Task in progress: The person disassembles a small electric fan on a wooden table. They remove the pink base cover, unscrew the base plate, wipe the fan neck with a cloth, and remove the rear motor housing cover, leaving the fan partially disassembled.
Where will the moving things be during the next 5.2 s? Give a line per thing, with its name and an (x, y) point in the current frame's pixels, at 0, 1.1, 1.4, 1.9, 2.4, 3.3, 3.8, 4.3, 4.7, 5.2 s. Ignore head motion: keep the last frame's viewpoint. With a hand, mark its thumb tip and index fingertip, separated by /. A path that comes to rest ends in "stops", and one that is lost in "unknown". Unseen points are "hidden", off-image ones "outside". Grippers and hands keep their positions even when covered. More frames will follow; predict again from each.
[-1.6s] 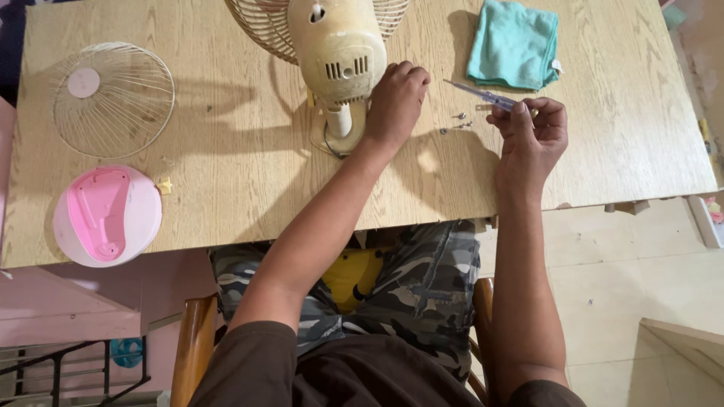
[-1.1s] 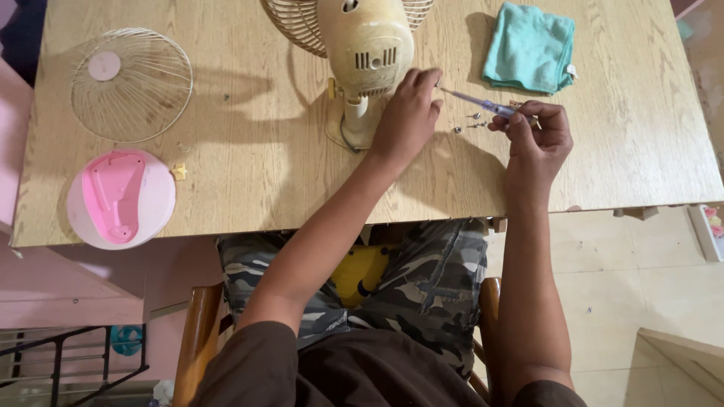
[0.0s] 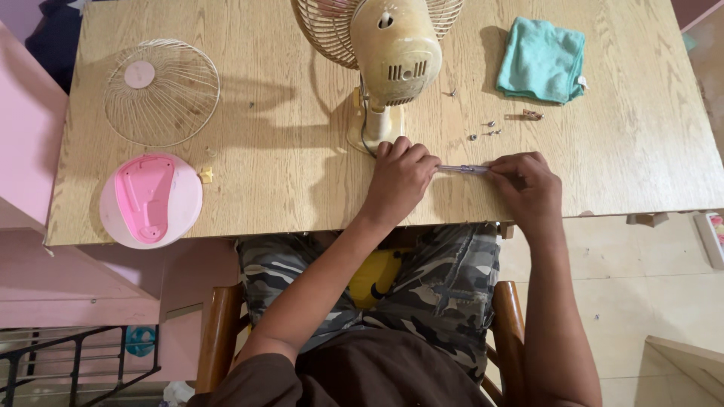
cream motor housing cover: (397, 50) (394, 46) (396, 42) (396, 44) (397, 73) (260, 164) (240, 165) stops
small cream fan body: (387, 62) (376, 38) (379, 38) (378, 36) (378, 56) stops
left hand: (437, 172)/(437, 164) (390, 112)/(334, 28) (391, 94)/(347, 30) (391, 96)/(346, 29) (384, 130)/(342, 60) (241, 181)/(219, 161) (230, 178)/(206, 162) (201, 107)/(196, 98) (229, 107)/(225, 110) (222, 109)/(217, 102)
right hand: (490, 175)/(496, 171) (381, 112)/(425, 25) (394, 94)/(429, 27) (392, 98)/(434, 31) (394, 135)/(444, 58) (268, 200)/(270, 147) (251, 192)/(252, 148) (244, 102)/(239, 95) (235, 102)/(231, 101) (241, 106)/(243, 103)

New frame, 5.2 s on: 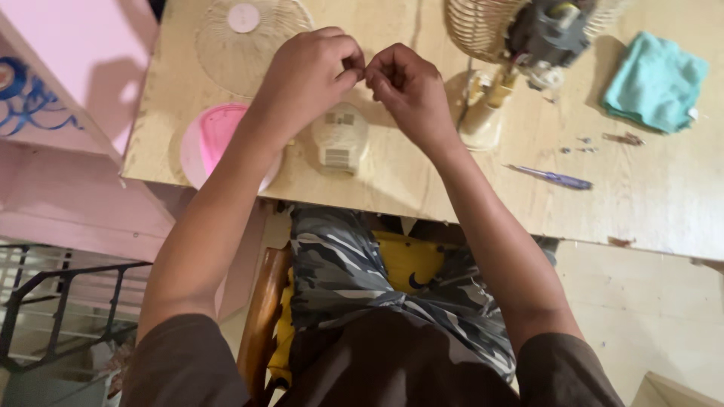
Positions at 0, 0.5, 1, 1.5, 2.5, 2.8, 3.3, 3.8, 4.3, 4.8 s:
small dark screw: (365, 75) (500, 156) (563, 174) (539, 143) stops
small silver screw: (585, 139) (585, 139) (585, 139) (591, 143) (604, 152) (616, 158) (636, 169) (640, 167) hidden hidden
small silver screw: (586, 149) (586, 149) hidden hidden (603, 158) (612, 161) (627, 166) (642, 170) hidden hidden
short round-headed screw: (565, 149) (565, 149) (565, 149) (565, 149) (565, 149) (565, 149) (565, 149) (565, 149) (565, 149) (596, 149)
left hand: (356, 75)/(353, 67) (513, 159)/(516, 157) (573, 184)/(577, 172) (529, 159)/(540, 146) (600, 160)/(604, 156) (615, 156)/(619, 156) (644, 160)/(643, 165) (646, 163)/(645, 162) (588, 132)/(599, 128) (590, 149)/(597, 152)
right hand: (372, 76)/(376, 73) (519, 163)/(527, 158) (571, 179)/(587, 174) (558, 151)/(559, 143) (631, 166)/(638, 158) (640, 174)/(643, 165) (667, 182)/(668, 178) (672, 179)/(675, 176) (630, 164)/(642, 159) (617, 155)/(626, 156)

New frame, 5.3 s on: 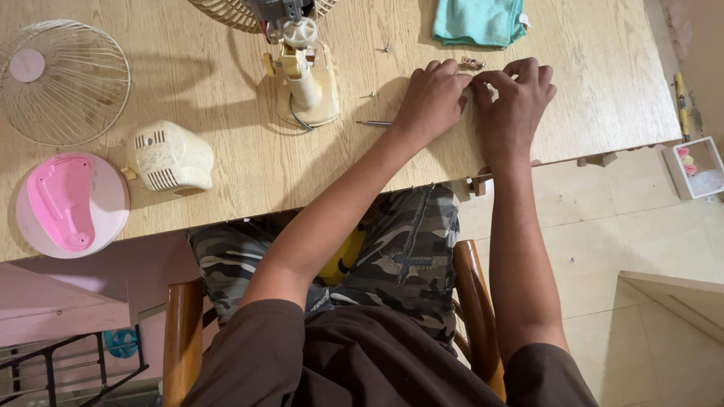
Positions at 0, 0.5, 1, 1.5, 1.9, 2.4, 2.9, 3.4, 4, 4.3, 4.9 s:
blue tester screwdriver: (394, 123) (394, 123) (394, 123) (394, 123) (394, 123) (394, 123) (394, 123) (394, 123) (408, 130) (408, 131) (377, 140)
short round-headed screw: (472, 79) hidden hidden hidden hidden (495, 86) stops
left hand: (456, 97)/(466, 78) (431, 86)/(447, 71) (397, 96)/(403, 89) (445, 99)/(456, 79) (463, 105)/(456, 88) (454, 117)/(453, 99) (302, 179)/(311, 170) (258, 155)/(253, 137) (355, 147)/(357, 129) (374, 144)/(375, 125) (349, 148)/(349, 140)
right hand: (479, 86)/(480, 77) (475, 85)/(476, 74) (418, 95)/(419, 85) (469, 86)/(474, 82) (506, 87)/(506, 82) (517, 88)/(520, 72) (385, 128)/(377, 118) (340, 121)/(333, 111) (412, 146)/(411, 116) (412, 139)/(412, 125) (376, 148)/(380, 135)

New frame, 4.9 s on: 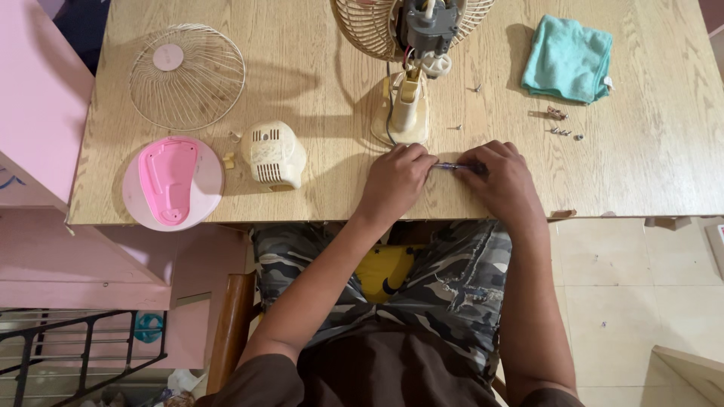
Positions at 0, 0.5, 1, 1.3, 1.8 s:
blue tester screwdriver: (455, 166) (468, 146) (503, 117) (498, 65) (486, 69)
left hand: (430, 168)/(432, 161) (424, 144)/(419, 135) (414, 86)/(399, 53) (434, 62)/(400, 9) (442, 56)/(425, 19)
right hand: (458, 173)/(465, 161) (476, 149)/(481, 141) (505, 103)/(495, 101) (478, 62)/(471, 50) (462, 67)/(462, 47)

